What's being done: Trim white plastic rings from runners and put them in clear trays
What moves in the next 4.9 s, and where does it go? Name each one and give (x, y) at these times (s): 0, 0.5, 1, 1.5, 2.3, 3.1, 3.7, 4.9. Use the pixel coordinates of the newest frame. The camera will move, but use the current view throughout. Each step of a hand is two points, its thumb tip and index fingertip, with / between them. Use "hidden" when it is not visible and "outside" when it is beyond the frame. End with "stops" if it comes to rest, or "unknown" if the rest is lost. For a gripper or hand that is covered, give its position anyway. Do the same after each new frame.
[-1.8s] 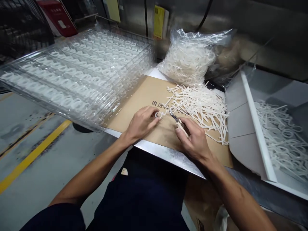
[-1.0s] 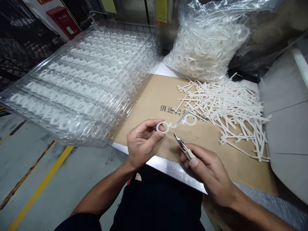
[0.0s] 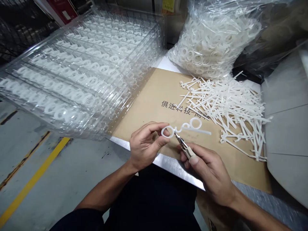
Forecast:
white plastic ring: (168, 132) (169, 132) (170, 133) (170, 133) (167, 134) (168, 134) (167, 135) (152, 138)
white plastic ring: (196, 123) (196, 123) (196, 125) (211, 130) hidden hidden hidden hidden
white plastic runner: (189, 128) (190, 130) (191, 131) (200, 126) hidden hidden hidden hidden
left hand: (169, 138)/(167, 125) (170, 139)/(169, 126) (172, 140)/(171, 126) (172, 139)/(170, 127) (170, 143)/(166, 127) (171, 143)/(168, 128) (171, 145)/(167, 128) (154, 142)/(154, 129)
right hand: (189, 153)/(183, 162) (188, 152)/(183, 161) (189, 151)/(185, 163) (187, 149)/(181, 160) (186, 148)/(189, 163) (186, 150)/(179, 158) (186, 150)/(179, 157) (186, 148)/(185, 161)

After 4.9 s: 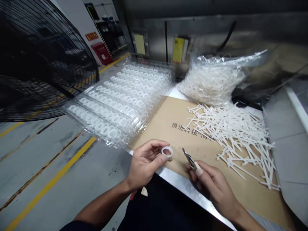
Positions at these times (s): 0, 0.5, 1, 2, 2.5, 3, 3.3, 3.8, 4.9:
cutting pliers with cream handles: (193, 164) (193, 162) (188, 166) (178, 174) (177, 173) (183, 174) (197, 161) stops
white plastic ring: (167, 152) (148, 64) hidden hidden hidden hidden hidden hidden hidden
white plastic ring: hidden hidden hidden (224, 144) (209, 148) (190, 144) (185, 139) (180, 143) (183, 147)
white plastic runner: hidden hidden hidden (224, 159) (220, 163) (206, 149) (194, 138) (195, 140) (202, 147)
left hand: (168, 156)/(169, 146) (151, 64)/(151, 62) (163, 69)/(162, 68) (220, 144)/(223, 146) (210, 153)/(208, 145) (189, 148)/(194, 140) (187, 145)/(187, 135) (183, 148)/(184, 138) (184, 148)/(184, 143)
right hand: (194, 165)/(193, 178) (197, 163)/(189, 173) unknown

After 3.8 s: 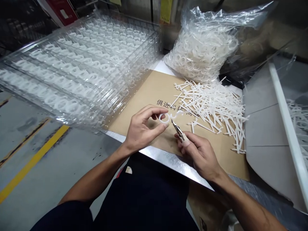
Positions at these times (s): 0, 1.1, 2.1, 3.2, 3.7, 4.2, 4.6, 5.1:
white plastic ring: (164, 118) (167, 123) (165, 123) stops
white plastic runner: (180, 114) (188, 121) (187, 122) (186, 123) (187, 124) (187, 124) (193, 121) (193, 121)
left hand: (167, 123)/(168, 112) (168, 123)/(168, 119) (167, 131)/(167, 117) (166, 131)/(166, 118) (166, 131)/(167, 118) (167, 132)/(168, 120) (167, 131)/(166, 119) (169, 135)/(166, 120)
right hand: (182, 138)/(177, 144) (182, 139)/(177, 145) (181, 139)/(174, 144) (180, 141)/(173, 145) (180, 141)/(173, 146) (180, 140)/(175, 148) (181, 139)/(175, 150) (187, 134)/(177, 138)

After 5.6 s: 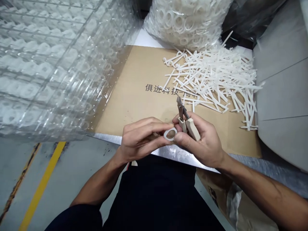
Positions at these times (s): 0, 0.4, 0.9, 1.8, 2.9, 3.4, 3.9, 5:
cutting pliers with cream handles: (185, 118) (182, 116) (187, 110) (190, 109) (189, 116) (188, 115) (188, 116) (172, 103)
white plastic ring: (170, 134) (173, 132) (168, 127) (165, 126) (74, 145) outside hidden hidden
left hand: (173, 144)/(176, 128) (174, 141)/(180, 127) (170, 133)/(173, 122) (166, 132)/(167, 119) (76, 155)/(83, 122) outside outside outside
right hand: (172, 132)/(174, 124) (170, 131)/(172, 121) (178, 120)/(176, 116) (180, 121)/(177, 116) (181, 121)/(177, 117) (181, 122)/(175, 117) (183, 121)/(175, 117) (179, 117)/(180, 101)

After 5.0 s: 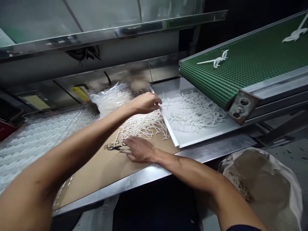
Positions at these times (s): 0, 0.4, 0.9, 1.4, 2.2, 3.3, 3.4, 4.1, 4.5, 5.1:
cutting pliers with cream handles: (118, 148) (121, 146) (126, 144) (125, 145) (135, 140) (127, 143) (125, 149) (122, 158) stops
white plastic ring: hidden hidden (165, 95) (142, 122) (108, 161) (100, 157) (101, 157) (105, 158) stops
white plastic runner with ring: hidden hidden (175, 88) (152, 114) (119, 153) (110, 145) (111, 144) (116, 145) stops
left hand: (159, 106)/(161, 106) (173, 112)/(176, 112) (168, 93)/(166, 96) (108, 138)/(109, 140) (109, 162)/(111, 158) (105, 159)/(99, 155) (105, 159)/(99, 155) (109, 161)/(103, 155) (110, 160)/(104, 154) (111, 160)/(105, 154)
right hand: (127, 154)/(123, 145) (128, 150)/(130, 147) (130, 147)/(127, 139) (129, 148)/(128, 141) (134, 143)/(133, 136) (126, 145)/(126, 147) (125, 150)/(125, 152) (121, 161)/(122, 166) (121, 161)/(125, 168) (122, 160)/(126, 168)

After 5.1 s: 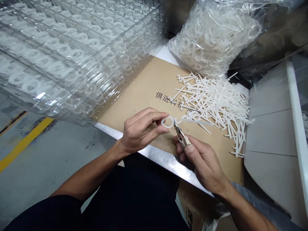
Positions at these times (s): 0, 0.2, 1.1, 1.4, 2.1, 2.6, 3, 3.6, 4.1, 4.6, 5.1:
cutting pliers with cream handles: (181, 136) (182, 136) (180, 134) (183, 132) (182, 136) (194, 125) (194, 125) (198, 124) (198, 125) (199, 123) (198, 129)
white plastic ring: (168, 122) (168, 122) (167, 121) (166, 120) (166, 125) (172, 134) (176, 143) (177, 139) (177, 139) (175, 136) outside
white plastic runner with ring: (189, 118) (189, 119) (201, 125) hidden hidden hidden hidden hidden hidden hidden hidden
left hand: (171, 130)/(171, 116) (171, 130)/(172, 117) (170, 127)/(169, 117) (168, 128)/(167, 115) (171, 138)/(167, 121) (176, 146)/(174, 131) (177, 150)/(181, 142) (178, 148)/(180, 138) (179, 151)/(179, 137) (176, 145)/(180, 134) outside
right hand: (185, 144)/(176, 149) (185, 144)/(176, 148) (182, 140)/(179, 153) (185, 138)/(181, 151) (185, 142)/(176, 148) (184, 136)/(180, 130) (177, 136)/(179, 132) (180, 137)/(182, 131) (182, 138)/(183, 131) (184, 137)/(183, 129) (186, 139)/(182, 129)

